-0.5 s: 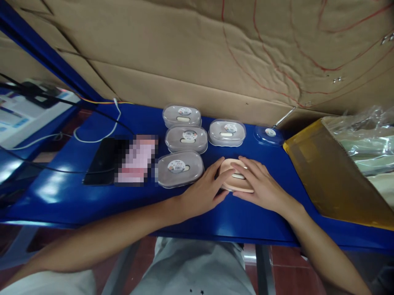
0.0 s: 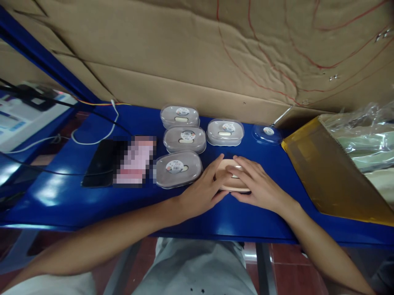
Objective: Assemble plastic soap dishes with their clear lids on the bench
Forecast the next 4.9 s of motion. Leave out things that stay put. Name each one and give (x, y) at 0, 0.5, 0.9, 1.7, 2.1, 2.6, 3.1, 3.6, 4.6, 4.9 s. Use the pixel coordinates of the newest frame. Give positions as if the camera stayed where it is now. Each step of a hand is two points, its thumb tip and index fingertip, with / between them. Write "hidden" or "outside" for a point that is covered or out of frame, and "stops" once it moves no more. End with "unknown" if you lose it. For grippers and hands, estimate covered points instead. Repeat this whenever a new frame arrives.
pink slotted soap tray: (234, 175) (238, 173) (237, 173) (235, 176) (235, 174) (235, 174) (236, 176) (235, 177) (236, 175) (243, 168)
clear lid with sticker: (267, 134) (267, 134) (267, 134) (267, 134) (267, 134) (265, 159) (238, 174) (236, 174) (236, 174) (243, 168)
left hand: (225, 189)/(234, 172) (225, 188)/(232, 164) (222, 185)/(232, 166) (222, 189)/(229, 174) (224, 188)/(229, 174) (221, 186)/(232, 166) (224, 188)/(231, 160) (225, 190)/(233, 167) (227, 187)/(234, 173) (223, 184)/(231, 173)
right hand: (235, 192)/(228, 168) (252, 191)/(249, 158) (250, 190)/(248, 158) (252, 190)/(246, 161) (264, 156)/(270, 138) (261, 171)/(263, 147) (239, 193)/(236, 165) (241, 196)/(234, 168) (244, 194)/(240, 165) (251, 186)/(249, 160)

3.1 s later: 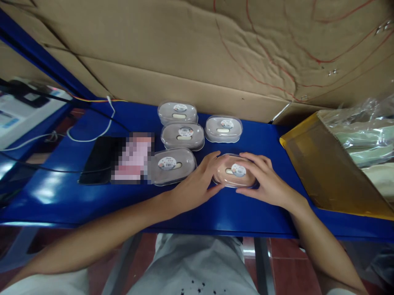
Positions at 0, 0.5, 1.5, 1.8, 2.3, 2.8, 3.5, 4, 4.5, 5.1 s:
pink slotted soap tray: (235, 172) (233, 174) (235, 172) (241, 165) (247, 159) (244, 157) (259, 146) (278, 139) stops
clear lid with sticker: (236, 170) (234, 170) (233, 170) (241, 163) (260, 147) (262, 139) (262, 139) (262, 139) (262, 139) hidden
gray slotted soap tray: (172, 167) (172, 167) (172, 167) (172, 167) (172, 167) (180, 183) (182, 181) (203, 172) (228, 165) (219, 185)
clear lid with sticker: (170, 164) (170, 164) (170, 164) (170, 164) (173, 165) (209, 161) (205, 162) (220, 152) (241, 150) (246, 166)
cream soap dish base: hidden hidden hidden hidden hidden (183, 193) (192, 189) stops
gray slotted soap tray: (183, 137) (183, 137) (183, 137) (183, 137) (183, 137) (183, 137) (183, 137) (183, 137) (183, 137) (190, 141)
left hand: (222, 184)/(229, 156) (223, 186)/(231, 164) (225, 183)/(232, 170) (221, 181)/(229, 169) (179, 180)/(182, 148) (209, 173)/(216, 152) (184, 194)/(184, 180) (201, 183)/(201, 174) (223, 167)/(225, 154) (193, 151)/(187, 130)
right hand: (237, 189)/(234, 162) (239, 192)/(233, 164) (242, 190)/(238, 161) (249, 182)/(248, 156) (261, 158)/(262, 142) (241, 173)/(239, 160) (252, 159)/(248, 148) (237, 177)/(235, 165) (262, 157)/(254, 155) (225, 137)/(221, 115)

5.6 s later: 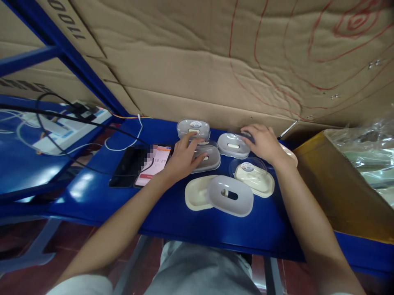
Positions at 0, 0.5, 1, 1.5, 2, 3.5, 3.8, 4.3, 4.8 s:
pink slotted soap tray: (289, 156) (289, 156) (289, 156) (289, 156) (289, 156) (289, 156) (289, 156) (289, 156) (292, 166)
cream soap dish base: (255, 181) (255, 181) (255, 181) (255, 181) (255, 181) (255, 181) (255, 181) (260, 183) (263, 184)
gray slotted soap tray: (234, 145) (232, 145) (237, 145) (241, 155) (241, 156) (243, 155) (244, 154) (244, 154) (242, 146)
clear lid with sticker: (249, 135) (249, 139) (249, 139) (249, 139) (249, 139) (249, 139) (249, 139) (249, 139) (265, 141)
gray slotted soap tray: (231, 195) (231, 195) (231, 195) (231, 195) (231, 195) (231, 195) (231, 195) (234, 213) (232, 177)
gray slotted soap tray: (205, 158) (206, 162) (208, 160) (218, 162) (217, 175) (217, 175) (217, 175) (215, 174) (207, 151)
clear lid with sticker: (198, 146) (201, 148) (201, 148) (201, 148) (201, 148) (201, 148) (201, 148) (207, 171) (198, 164)
cream soap dish base: (206, 167) (206, 167) (206, 167) (206, 167) (206, 167) (206, 167) (206, 167) (201, 184) (201, 172)
gray slotted soap tray: (193, 130) (193, 130) (193, 130) (193, 130) (200, 133) (205, 128) (193, 127) (186, 134) (184, 134)
clear lid with sticker: (195, 126) (195, 126) (195, 126) (195, 126) (199, 128) (215, 122) (193, 128) stops
cream soap dish base: hidden hidden hidden hidden hidden (208, 142) (208, 142) (208, 142) (205, 135)
left hand: (206, 154)/(204, 142) (208, 172)/(207, 162) (208, 163)/(210, 161) (217, 171)/(224, 164) (199, 137)/(200, 123) (201, 133)/(199, 133) (195, 137)/(190, 133) (221, 179)/(227, 153) (212, 159)/(215, 151)
right hand: (242, 138)/(239, 132) (230, 154)/(228, 150) (238, 143)/(235, 143) (248, 151)/(242, 150) (244, 157)/(238, 154) (235, 169)/(228, 164) (231, 181)/(220, 172) (233, 197)/(215, 167) (241, 155)/(227, 145)

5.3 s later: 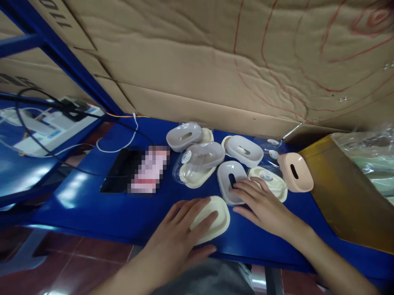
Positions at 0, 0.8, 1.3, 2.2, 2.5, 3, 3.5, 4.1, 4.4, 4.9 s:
gray slotted soap tray: (233, 182) (233, 186) (232, 181) (229, 181) (229, 180) (238, 179) (228, 209) (227, 209) (227, 203) (227, 204)
cream soap dish base: (207, 220) (212, 216) (210, 211) (209, 211) (209, 211) (225, 212) (227, 222) hidden hidden hidden
left hand: (211, 238)/(218, 216) (192, 229)/(203, 211) unknown
right hand: (235, 205)/(230, 193) (240, 207)/(235, 189) (290, 179)/(281, 170) (243, 192)/(245, 181) (236, 196)/(238, 170) (243, 198)/(246, 180) (238, 231)/(238, 206) (238, 234)/(233, 203) (238, 223)/(233, 198) (240, 225)/(232, 196)

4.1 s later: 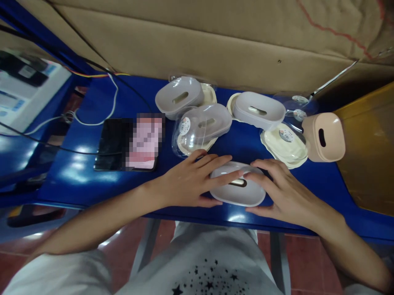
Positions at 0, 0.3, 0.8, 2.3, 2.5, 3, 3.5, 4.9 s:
gray slotted soap tray: (238, 184) (237, 177) (237, 179) (235, 182) (235, 182) (237, 185) (241, 182) (238, 174)
clear lid with sticker: (190, 133) (190, 133) (190, 133) (202, 135) (236, 180) (236, 182) (241, 180) (240, 172)
left hand: (220, 200)/(242, 173) (219, 192)/(241, 168) (222, 198)/(241, 161) (210, 158)/(212, 129) (220, 206)/(239, 189) (225, 206)/(249, 188) (225, 197)/(242, 172) (225, 189)/(243, 165)
right hand: (248, 205)/(244, 177) (248, 196)/(244, 172) (251, 198)/(243, 169) (250, 187)/(248, 158) (250, 207)/(260, 161) (248, 198)/(241, 176) (244, 201)/(239, 167) (253, 192)/(248, 162)

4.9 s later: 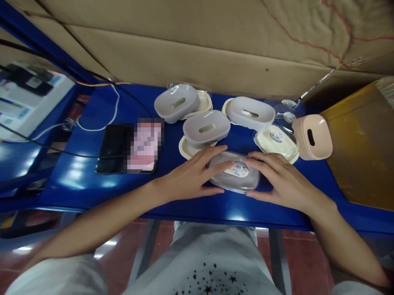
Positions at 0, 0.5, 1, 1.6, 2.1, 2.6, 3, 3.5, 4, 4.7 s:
gray slotted soap tray: (234, 173) (232, 168) (231, 165) (231, 165) (233, 164) (236, 167) (232, 166) (233, 166) (233, 159) (233, 150)
gray slotted soap tray: (206, 128) (206, 128) (206, 128) (206, 128) (206, 128) (206, 128) (207, 126) (205, 124) (224, 137) (241, 197)
clear lid with sticker: (235, 170) (234, 167) (233, 163) (232, 163) (235, 163) (237, 166) (234, 165) (235, 165) (233, 157) (235, 147)
left hand: (222, 187)/(237, 164) (222, 182)/(234, 160) (222, 179)/(232, 157) (222, 181)/(230, 150) (220, 179)/(230, 150) (219, 180)/(233, 155) (209, 156)/(213, 131) (200, 139)/(198, 127) (208, 160)/(208, 141) (230, 221)/(227, 200)
right hand: (248, 190)/(242, 161) (244, 188)/(237, 161) (244, 184)/(232, 165) (242, 186)/(233, 162) (245, 183)/(237, 162) (250, 184)/(240, 166) (248, 184)/(238, 165) (248, 185)/(239, 165) (253, 166)/(246, 149) (261, 171)/(249, 162)

